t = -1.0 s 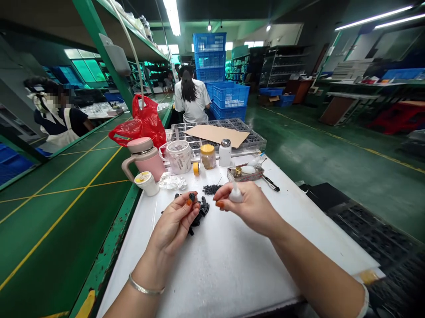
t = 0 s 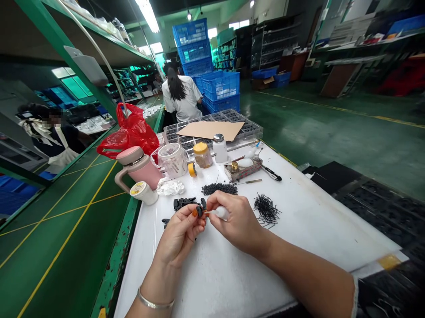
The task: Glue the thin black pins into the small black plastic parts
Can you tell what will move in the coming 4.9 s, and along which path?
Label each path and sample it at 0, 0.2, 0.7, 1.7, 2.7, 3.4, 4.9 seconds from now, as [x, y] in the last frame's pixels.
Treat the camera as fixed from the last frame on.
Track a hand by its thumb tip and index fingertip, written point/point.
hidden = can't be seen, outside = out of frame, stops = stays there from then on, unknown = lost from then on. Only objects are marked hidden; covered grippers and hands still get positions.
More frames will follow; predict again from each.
white glue bottle: [221, 212] [220, 213] [222, 211] [223, 214] [224, 209] [224, 207] [252, 203]
small black plastic part: [201, 211] [202, 210] [200, 210] [195, 212] [201, 213] [204, 212] [211, 220]
left hand: [201, 213]/[200, 209] [201, 212]/[200, 209] [200, 212]/[200, 212] [193, 213]/[197, 206] [201, 217]/[204, 212] [205, 217]/[205, 214] [215, 223]/[208, 220]
right hand: [213, 214]/[209, 213] [213, 215]/[210, 215] [209, 213]/[210, 215] [205, 219]/[215, 221] [210, 217]/[218, 216] [210, 216]/[218, 214] [239, 211]/[238, 206]

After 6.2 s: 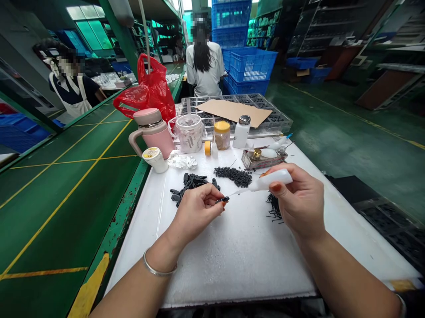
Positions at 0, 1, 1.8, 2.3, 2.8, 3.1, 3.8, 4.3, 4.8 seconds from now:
white glue bottle: [272, 179] [269, 181] [274, 177] [255, 186] [258, 187] [274, 179] [295, 174] [286, 183] [267, 205]
small black plastic part: [224, 200] [225, 200] [225, 199] [226, 195] [230, 193] [245, 185] [260, 181] [252, 190] [238, 211]
left hand: [227, 202]/[223, 201] [227, 204]/[225, 203] [228, 205]/[224, 202] [230, 201]/[224, 194] [232, 201]/[222, 192] [235, 198]/[225, 189] [238, 190]/[241, 196] [239, 182]/[230, 182] [223, 190]/[221, 191]
right hand: [269, 181]/[267, 176] [264, 182]/[264, 180] [274, 176]/[270, 174] [237, 198]/[238, 185] [238, 191]/[238, 193] [256, 182]/[253, 185] [271, 174]/[272, 183] [264, 188]/[267, 194] [244, 213]/[253, 218]

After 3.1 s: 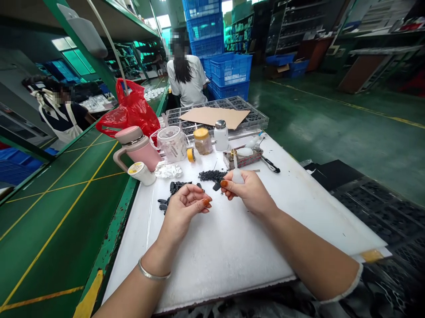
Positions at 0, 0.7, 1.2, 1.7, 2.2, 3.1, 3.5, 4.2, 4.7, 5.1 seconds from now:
white glue bottle: [237, 177] [252, 170] [245, 180] [232, 202] [229, 203] [225, 203] [222, 208] [232, 211] [251, 184] [247, 190]
small black plastic part: [218, 185] [231, 180] [224, 189] [210, 211] [209, 211] [208, 210] [209, 210] [225, 223] [223, 220] [223, 220]
small black plastic part: hidden hidden hidden hidden hidden hidden hidden hidden [196, 197] [192, 189]
left hand: [208, 199]/[201, 192] [219, 191]/[223, 196] [209, 184]/[204, 185] [193, 194]/[195, 195] [200, 199]/[200, 198] [206, 202]/[205, 202] [211, 206]/[206, 204] [172, 181]/[177, 181] [197, 201]/[200, 197] [195, 190]/[191, 186]
right hand: [219, 182]/[223, 185] [230, 173]/[237, 181] [225, 187]/[232, 192] [211, 212]/[222, 215] [210, 213]/[222, 216] [211, 209]/[223, 214] [220, 210]/[219, 213] [238, 219]/[234, 226] [252, 192]/[250, 194] [254, 196]/[250, 199]

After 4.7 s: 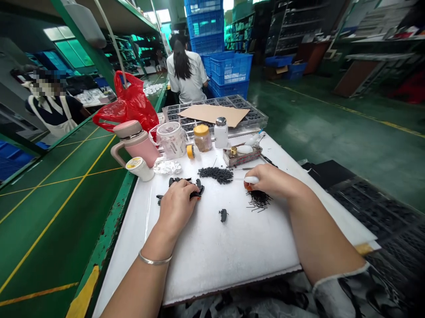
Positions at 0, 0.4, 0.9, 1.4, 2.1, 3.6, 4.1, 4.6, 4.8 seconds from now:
white glue bottle: [251, 180] [247, 186] [247, 187] [249, 180] [238, 178] [227, 191] [229, 188] [229, 186] [228, 190]
small black plastic part: [197, 193] [193, 184] [198, 184] [197, 187] [209, 195] [209, 188] stops
left hand: [197, 196]/[200, 192] [196, 185]/[192, 181] [197, 187]/[193, 184] [198, 189]/[197, 179] [210, 196]/[210, 187] [210, 193]/[207, 183] [209, 192]/[205, 182] [209, 193]/[205, 179] [209, 193]/[202, 177]
right hand: [252, 188]/[250, 190] [253, 193]/[250, 195] [253, 194]/[250, 196] [254, 187]/[249, 189] [222, 186]/[225, 186] [219, 192]/[220, 193] [217, 189]/[220, 193] [220, 189]/[221, 194] [220, 191]/[222, 196]

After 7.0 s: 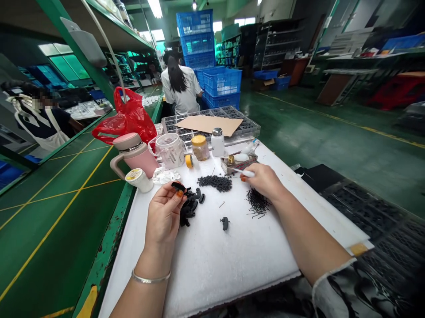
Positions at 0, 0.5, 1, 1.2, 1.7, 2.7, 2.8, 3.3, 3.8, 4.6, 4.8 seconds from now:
white glue bottle: [247, 173] [254, 167] [239, 212] [233, 214] [228, 213] [227, 197] [227, 196] [228, 195] [226, 194] [227, 199] [226, 194]
small black plastic part: [178, 186] [186, 192] [197, 199] [197, 198] [200, 195] [198, 193] [199, 194] [197, 194] stops
slim metal tool: hidden [242, 172] [220, 205] [219, 204] [217, 204] [213, 196] [213, 199] [209, 198] [206, 199] [206, 204] [207, 199]
left hand: [184, 192]/[176, 185] [190, 198]/[187, 189] [201, 204]/[196, 196] [201, 203]/[196, 195] [201, 198]/[198, 193] [198, 196]/[187, 179] [198, 196]/[186, 178] [196, 199]/[185, 177] [195, 199]/[182, 176] [194, 195]/[186, 182] [193, 194]/[187, 181]
right hand: [245, 179]/[240, 178] [241, 173]/[241, 173] [228, 209]/[221, 208] [227, 208]/[221, 209] [220, 207]/[219, 210] [217, 199]/[217, 201] [215, 199]/[218, 205] [212, 200]/[217, 200] [209, 200]/[218, 203] [211, 203]/[217, 211] [213, 202]/[222, 208]

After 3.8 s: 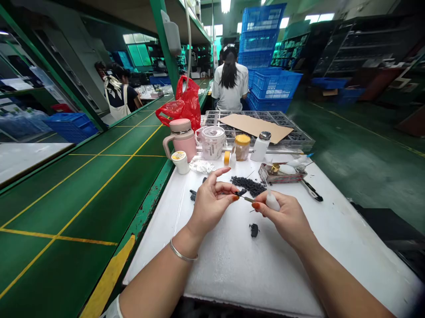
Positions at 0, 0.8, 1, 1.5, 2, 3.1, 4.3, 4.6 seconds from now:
white glue bottle: [272, 201] [273, 207] [271, 202] [300, 194] [260, 205] [270, 214] [291, 191] [288, 187]
small black plastic part: [241, 192] [240, 190] [237, 190] [217, 174] [214, 172] [250, 200] stops
slim metal tool: [250, 200] [253, 204] [252, 200] [286, 195] [293, 197] [293, 197] hidden hidden
left hand: [239, 196]/[229, 170] [239, 192]/[233, 176] [236, 190]/[232, 176] [220, 181]/[214, 172] [218, 180]/[213, 170] [254, 206]/[248, 194] [248, 199]/[249, 196] [247, 199]/[247, 195]
right hand: [251, 202]/[257, 207] [255, 206]/[257, 215] [255, 205]/[262, 214] [294, 198]/[293, 198] [262, 208]/[255, 209] [265, 213]/[260, 209] [290, 187]/[280, 171] [288, 188]/[288, 180]

